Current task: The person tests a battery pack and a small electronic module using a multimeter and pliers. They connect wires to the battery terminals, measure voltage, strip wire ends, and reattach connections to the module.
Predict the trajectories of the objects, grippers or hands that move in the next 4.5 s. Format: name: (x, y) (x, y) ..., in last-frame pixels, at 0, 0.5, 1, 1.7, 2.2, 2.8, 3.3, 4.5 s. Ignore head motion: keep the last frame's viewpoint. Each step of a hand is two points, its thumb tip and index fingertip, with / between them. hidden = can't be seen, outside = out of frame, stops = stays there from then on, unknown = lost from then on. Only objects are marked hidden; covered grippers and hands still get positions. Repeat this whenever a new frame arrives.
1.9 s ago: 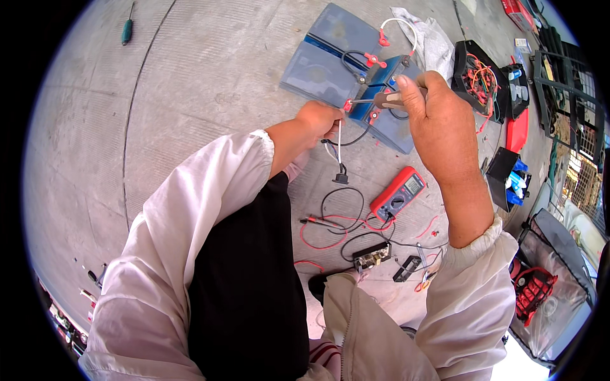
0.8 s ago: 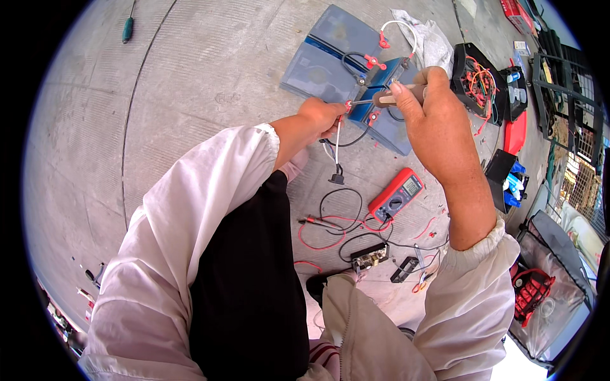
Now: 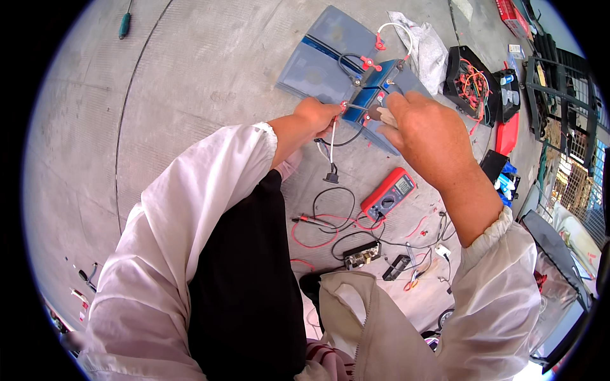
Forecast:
brown-handled screwdriver: (376, 112) (370, 115) (359, 112) (353, 116) (359, 82) (360, 105) (390, 152) (280, 249)
black socket with battery leads: (331, 176) (328, 179) (324, 177) (312, 181) (309, 165) (326, 180) (340, 171) (380, 178)
pair of multimeter probes: (313, 221) (313, 221) (313, 221) (313, 221) (313, 221) (313, 221) (313, 221) (339, 226)
left hand: (344, 107)/(338, 119) (342, 112)/(335, 124) (334, 112)/(328, 123) (324, 118)/(321, 125) (319, 153)/(318, 150) (334, 168)/(333, 170) (350, 160)/(347, 166) (386, 169)/(379, 176)
right hand: (384, 123)/(404, 112) (384, 131)/(399, 125) (377, 125)/(386, 122) (355, 116)/(370, 118) (375, 98)/(387, 97) (386, 113)/(400, 111) (422, 186)/(428, 174) (345, 217)/(340, 221)

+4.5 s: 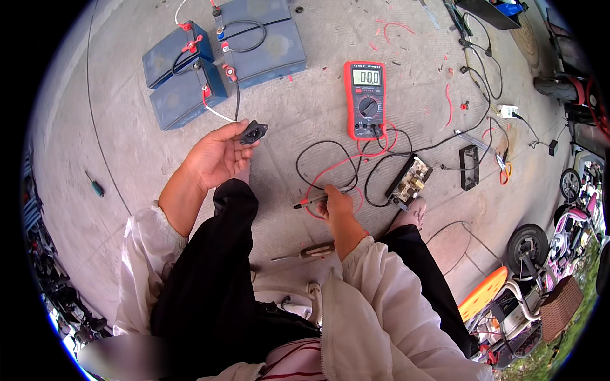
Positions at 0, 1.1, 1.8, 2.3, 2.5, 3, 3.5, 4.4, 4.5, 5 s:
black socket with battery leads: (253, 132) (251, 129) (249, 129) (251, 128) (254, 128) (251, 128) (265, 116) (275, 101) stops
pair of multimeter probes: (316, 199) (267, 169) (263, 166) (267, 166) (269, 164) (268, 164) (321, 222) (362, 209) stops
left hand: (243, 120)/(251, 132) (233, 119)/(243, 127) (229, 119)/(241, 127) (231, 118)/(242, 126) (232, 118)/(244, 126) (231, 117)/(243, 127) (259, 101)/(267, 111) (246, 85)/(247, 90) (469, 65)/(348, 63) (587, 204)/(570, 179)
right hand: (324, 185)/(324, 191) (267, 176)/(262, 150) (256, 174)/(256, 151) (257, 172)/(257, 151) (261, 171)/(259, 150) (259, 171)/(257, 150) (335, 209)/(324, 216) (505, 188)/(502, 185) (503, 181)/(503, 177) (510, 162)/(520, 155)

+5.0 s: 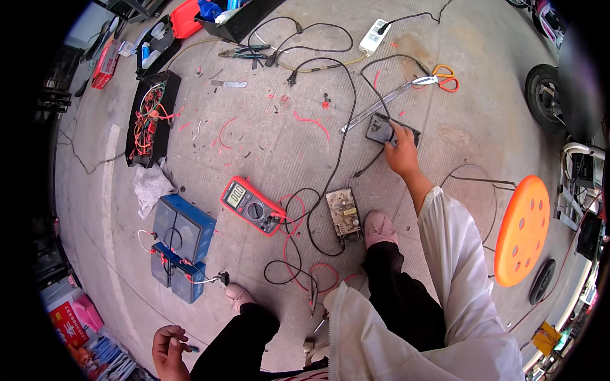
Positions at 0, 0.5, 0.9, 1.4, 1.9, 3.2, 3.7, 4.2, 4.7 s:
open charger module with circuit board: (344, 213) (344, 213) (344, 213) (344, 213) (345, 213) (334, 181) (345, 172) (350, 177) (350, 177)
black charger output cable with connector: (387, 112) (385, 91) (322, 131) (270, 114) (163, 242) (181, 285) (206, 292) (238, 305) (250, 302)
left hand: (176, 337)/(178, 329) (199, 326)/(200, 318) (205, 152)/(233, 167) (241, 88)/(262, 99) (145, 232)/(152, 221) (178, 289)/(185, 286) (208, 298)/(216, 305) (238, 297)/(252, 309) (256, 296)/(261, 299)
right hand: (390, 142)/(393, 120) (372, 100)/(370, 94) (336, 151)/(326, 144) (344, 207)/(327, 200) (357, 238)/(375, 221) (362, 199)/(363, 180) (368, 171)/(368, 159) (318, 235)/(324, 235) (321, 235)/(325, 239)

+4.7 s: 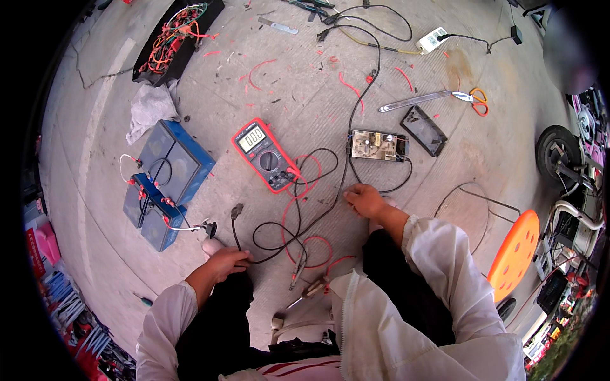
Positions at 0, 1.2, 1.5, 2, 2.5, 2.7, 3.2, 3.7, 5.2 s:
black socket with battery leads: (210, 229) (210, 229) (210, 229) (210, 229) (210, 229) (210, 229) (210, 229) (210, 229) (215, 244)
black charger output cable with connector: (244, 255) (202, 233) (201, 233) (186, 219) (185, 222) (188, 223) (209, 239) (231, 259) (254, 248)
black mains cord with plug: (323, 35) (323, 35) (327, 36) (298, 98) (315, 127) (351, 157) (358, 193) (361, 223) (352, 230)
left hand: (247, 250)/(251, 255) (187, 191)/(207, 195) (178, 190)/(199, 192) (173, 193)/(192, 194) (174, 197)/(192, 197) (178, 202)/(193, 201) (203, 235)/(213, 239) (207, 252)/(219, 260) (190, 249)/(198, 251)
right hand: (346, 194)/(347, 200) (375, 208)/(371, 198) (349, 202)/(348, 190) (378, 222)/(380, 209) (383, 202)/(382, 196) (416, 222)/(417, 218) (366, 202)/(366, 191) (353, 230)/(353, 217) (206, 271)/(205, 262)

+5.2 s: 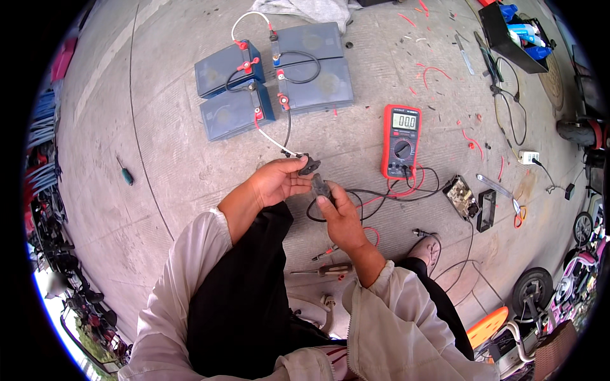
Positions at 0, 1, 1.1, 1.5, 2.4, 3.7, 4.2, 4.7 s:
black socket with battery leads: (309, 165) (304, 162) (304, 162) (302, 160) (309, 139) stops
black charger output cable with connector: (322, 190) (315, 181) (315, 181) (313, 177) (329, 179) stops
black mains cord with plug: (419, 232) (419, 232) (419, 232) (419, 232) (419, 232) (549, 161) (546, 148) (545, 143)
left hand: (306, 157)/(311, 165) (304, 163)/(308, 168) (304, 164)/(308, 167) (307, 156)/(316, 164) (300, 159)/(310, 169) (517, 163)/(489, 154) (502, 116)/(474, 112) (502, 118)/(477, 113)
right hand: (319, 197)/(318, 184) (321, 178)/(311, 196) (320, 177)/(310, 195) (317, 178)/(316, 186) (364, 193)/(371, 194) (551, 164)/(552, 162) (549, 150)/(549, 148) (550, 145)/(548, 144)

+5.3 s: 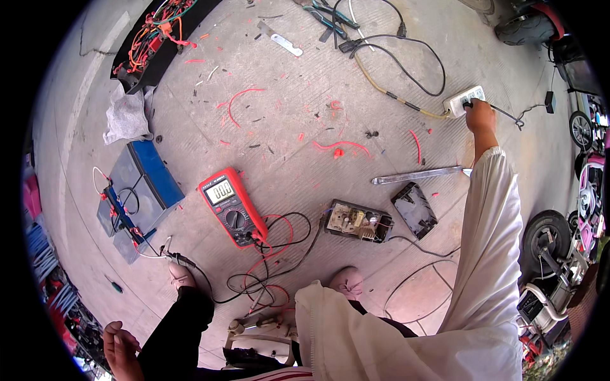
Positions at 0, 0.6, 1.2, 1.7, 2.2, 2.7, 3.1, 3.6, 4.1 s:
black mains cord with plug: (467, 106) (470, 122) stops
left hand: (116, 330)/(120, 321) outside outside outside outside outside outside outside outside
right hand: (473, 106)/(477, 101) outside outside outside outside outside outside outside outside

